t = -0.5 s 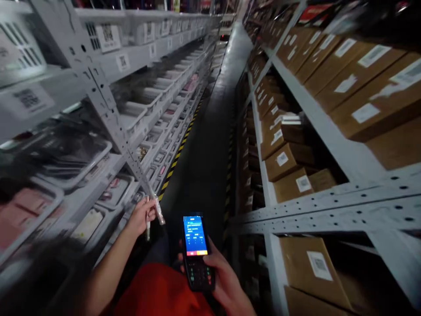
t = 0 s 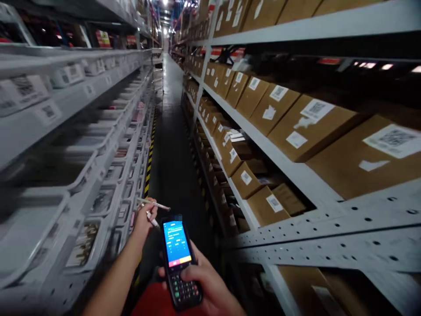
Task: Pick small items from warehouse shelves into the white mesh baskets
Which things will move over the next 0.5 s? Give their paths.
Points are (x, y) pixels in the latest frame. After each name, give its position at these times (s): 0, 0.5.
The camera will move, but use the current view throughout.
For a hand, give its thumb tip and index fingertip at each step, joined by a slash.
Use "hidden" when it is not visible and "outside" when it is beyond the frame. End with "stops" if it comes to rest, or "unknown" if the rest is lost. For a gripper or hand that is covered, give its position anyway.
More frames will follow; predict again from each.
black handheld barcode scanner: (180, 260) (191, 161)
right hand: (183, 283)/(173, 242) (193, 163)/(186, 157)

